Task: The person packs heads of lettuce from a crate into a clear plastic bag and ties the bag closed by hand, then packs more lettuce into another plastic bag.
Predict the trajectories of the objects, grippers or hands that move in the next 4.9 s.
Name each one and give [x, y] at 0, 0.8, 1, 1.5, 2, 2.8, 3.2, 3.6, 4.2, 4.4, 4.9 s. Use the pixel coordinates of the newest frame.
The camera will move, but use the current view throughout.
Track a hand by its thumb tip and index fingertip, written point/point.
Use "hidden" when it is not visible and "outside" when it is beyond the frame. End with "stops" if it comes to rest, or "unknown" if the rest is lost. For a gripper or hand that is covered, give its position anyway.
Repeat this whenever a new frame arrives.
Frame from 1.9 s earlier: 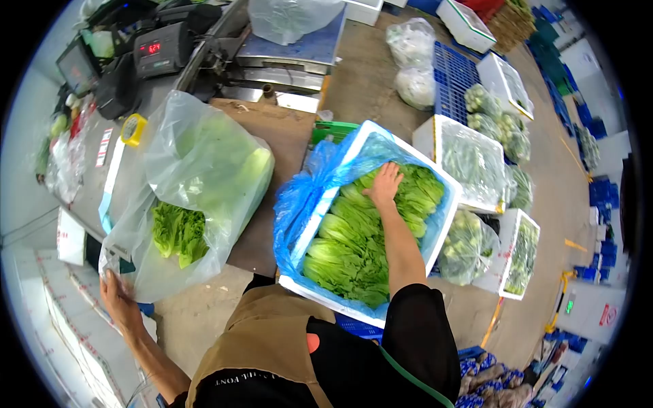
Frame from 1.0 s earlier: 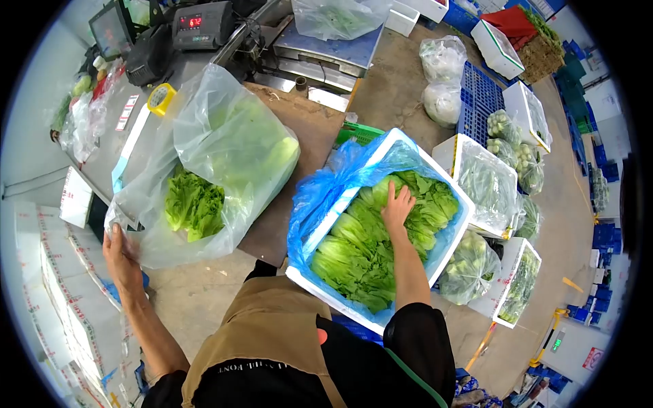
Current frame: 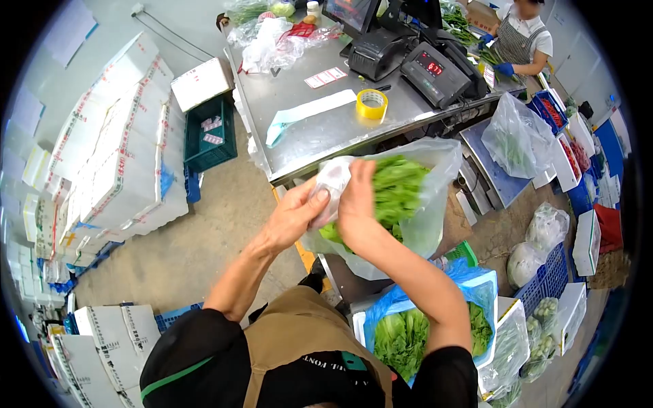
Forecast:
clear plastic bag: [393, 204] [373, 211] [374, 208] [361, 201] [362, 199] [366, 199] [366, 199] [366, 199] [373, 185] [380, 194] [386, 199]
lettuce head: [388, 194] [339, 225] [350, 208] [338, 213] [338, 213] [338, 213] [338, 213] [338, 213] hidden hidden hidden
lettuce head: hidden hidden hidden hidden [497, 322] [497, 322] [495, 310] [489, 314] [410, 266] [353, 195] [362, 182]
left hand: [327, 191]/[339, 179] [298, 195]/[309, 179] [300, 187]/[311, 179] [282, 185]/[285, 171] [311, 198]/[297, 171] [356, 215]/[334, 180] [347, 212]/[328, 179] [331, 183]/[307, 154] [321, 176]/[329, 166] [299, 175]/[314, 164] [301, 172]/[316, 173]
right hand: [324, 195]/[323, 169] [308, 170]/[310, 163] [303, 183]/[304, 174] [369, 241]/[368, 227] [459, 350]/[476, 342] [480, 301]/[490, 291] [476, 304]/[485, 297] [469, 327]/[489, 321] [433, 247]/[418, 233] [383, 186]/[365, 182] [383, 176]/[398, 168]

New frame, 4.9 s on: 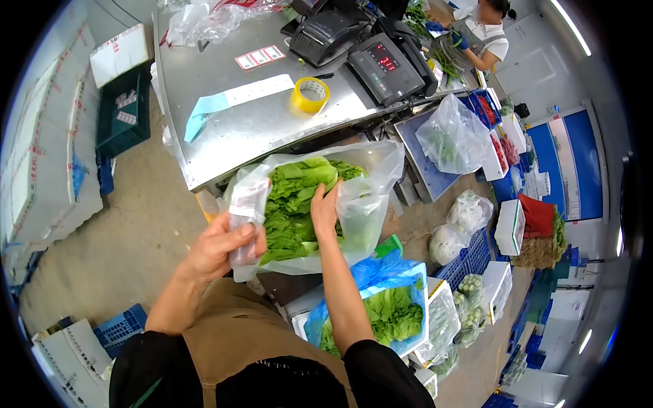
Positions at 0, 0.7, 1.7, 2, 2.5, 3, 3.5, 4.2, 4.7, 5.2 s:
clear plastic bag: [321, 207] [313, 212] [326, 226] [326, 226] [326, 226] [318, 210] [301, 219] [336, 223] [314, 214] [314, 214]
lettuce head: [298, 192] [328, 205] hidden hidden hidden hidden hidden hidden hidden hidden
bunch of lettuce heads: hidden [437, 328] [418, 329] [420, 330] [433, 343] [426, 330] [348, 236] [310, 226] stops
loose lettuce leaf: hidden hidden hidden hidden hidden [423, 269] [347, 161] [319, 173] stops
left hand: [249, 226]/[264, 218] [255, 231]/[255, 189] [245, 252]/[228, 221] [291, 278]/[254, 242] [320, 256]/[301, 231] [318, 296]/[322, 261] [308, 308]/[321, 303] [336, 270]/[327, 260] [311, 254]/[321, 222] [328, 192]/[322, 179]
right hand: [321, 184]/[337, 175] [311, 215]/[317, 190] [403, 320]/[405, 315] [404, 325]/[406, 323] [414, 347]/[424, 343] [429, 348]/[442, 331] [360, 251]/[362, 231] [328, 278]/[328, 257] [380, 330]/[392, 326] [383, 328]/[396, 318]

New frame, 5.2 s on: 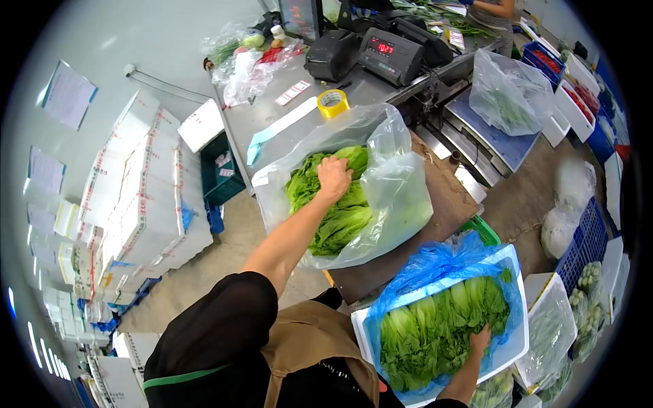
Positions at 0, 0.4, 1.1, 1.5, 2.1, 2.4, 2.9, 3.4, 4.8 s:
clear plastic bag: [347, 186] [347, 186] [347, 186] [347, 186] [347, 186] [347, 186] [347, 186] [347, 186] [358, 205]
loose lettuce leaf: [349, 160] [336, 143] [430, 346] [430, 346] hidden hidden hidden hidden hidden
lettuce head: hidden [412, 326] [412, 326] [412, 326] [399, 326] [402, 334] [406, 338] [407, 336] [364, 182]
lettuce head: hidden [432, 317] [432, 317] [432, 317] [431, 314] [427, 314] [427, 319] [428, 322] [376, 189]
left hand: [351, 171]/[344, 162] [337, 158]/[342, 158] [392, 327]/[408, 317] [397, 333]/[407, 324] [398, 321]/[401, 314] [393, 328]/[406, 318] [395, 333]/[413, 319] [395, 342]/[412, 319] [387, 154]/[389, 155]
right hand: [471, 337]/[488, 324] [472, 334]/[489, 326] [451, 364]/[475, 361] [446, 362]/[476, 361] [416, 303]/[431, 294] [418, 309]/[430, 302] [421, 324]/[437, 307] [421, 330]/[441, 316] [399, 187]/[437, 205]

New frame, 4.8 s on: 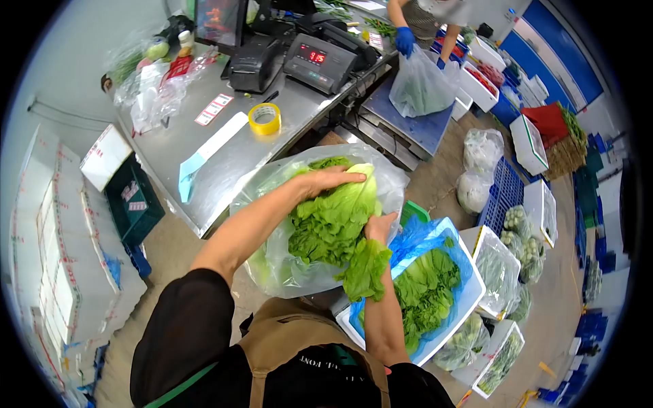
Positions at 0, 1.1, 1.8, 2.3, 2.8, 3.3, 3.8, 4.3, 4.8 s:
clear plastic bag: [311, 219] [310, 209] [328, 210] [328, 210] [312, 206] [309, 214] [314, 212] [320, 210] [313, 212]
lettuce head: [337, 204] [335, 179] [325, 170] [325, 170] [325, 170] [325, 170] hidden hidden hidden
loose lettuce leaf: [365, 270] [319, 221] [360, 226] [430, 316] stops
lettuce head: hidden hidden [402, 326] [387, 331] [390, 321] [361, 268] [337, 205] [338, 187] [338, 187]
left hand: [364, 178]/[348, 172] [347, 185]/[346, 159] [346, 242]/[346, 230] [416, 326]/[420, 310] [382, 254]/[370, 231] [396, 272]/[400, 254] [390, 293]/[393, 285] [377, 232]/[376, 200] [343, 227]/[345, 195]
right hand: [366, 201]/[396, 208] [413, 197]/[409, 165] [437, 278]/[440, 269] [357, 322]/[363, 301] [393, 320]/[395, 310] [391, 240]/[376, 237] [370, 207]/[362, 205] [396, 187]/[405, 178] [383, 174]/[390, 177]

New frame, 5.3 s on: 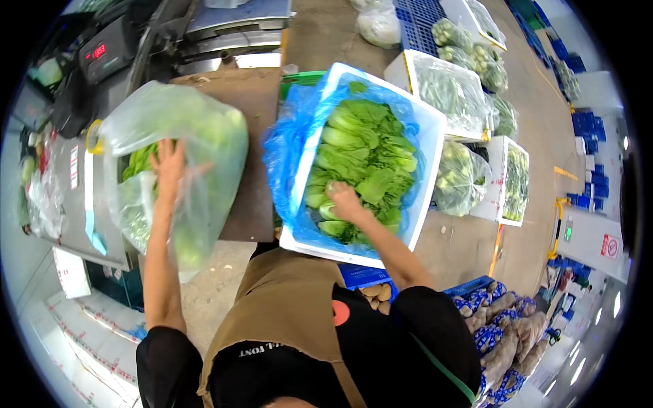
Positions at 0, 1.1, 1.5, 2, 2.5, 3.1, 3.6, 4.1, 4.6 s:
clear plastic bag: [175, 168] [171, 175] [169, 174] [166, 174] [148, 193] [99, 282] [86, 285] [150, 195] [167, 179]
bunch of lettuce heads: [342, 161] [347, 145] [344, 146] [353, 149] [387, 135] [112, 175] [193, 165] [161, 227] [161, 227]
lettuce head: hidden hidden hidden hidden hidden hidden hidden [280, 144] [347, 118]
left hand: [203, 165]/[180, 136] [144, 256]/[133, 248] [143, 256]/[133, 252] [106, 254]/[95, 250] [99, 265]/[89, 270] [90, 292]/[93, 275] [104, 309]/[103, 289] [103, 294]/[104, 280] [104, 285]/[105, 273]
right hand: [334, 209]/[329, 192] [320, 170]/[319, 138] [322, 166]/[321, 137] [337, 172]/[352, 146] [436, 149]/[419, 132] [129, 241]/[105, 237] [194, 260]/[183, 257] [173, 225]/[170, 217] [332, 129]/[340, 101]

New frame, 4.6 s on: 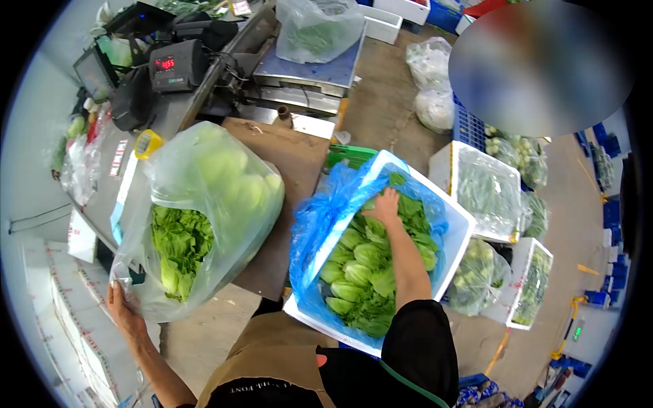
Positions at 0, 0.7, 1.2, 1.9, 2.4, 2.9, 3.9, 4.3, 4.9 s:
clear plastic bag: [199, 219] [189, 214] [164, 239] [103, 275] [167, 239] [188, 227] [166, 244] [161, 252] [168, 251]
lettuce head: [380, 209] [380, 220] [372, 211] [179, 239] [156, 254] [156, 254] [156, 254] [156, 254] hidden
lettuce head: hidden hidden hidden hidden [341, 234] [394, 208] [389, 218] [387, 212] [192, 266]
left hand: [114, 284]/[119, 274] [117, 280]/[124, 270] [108, 278]/[116, 268] [99, 304]/[106, 289] [112, 299]/[115, 286] [104, 301]/[111, 292] [233, 272]/[216, 249] [240, 281]/[231, 249] [243, 291]/[247, 269]
right hand: [364, 216]/[377, 189] [365, 220]/[378, 200] [372, 222]/[395, 192] [155, 284]/[154, 274] [151, 293]/[144, 289] [386, 208]/[392, 200] [389, 220]/[401, 198] [407, 235]/[427, 184] [213, 266]/[177, 268]

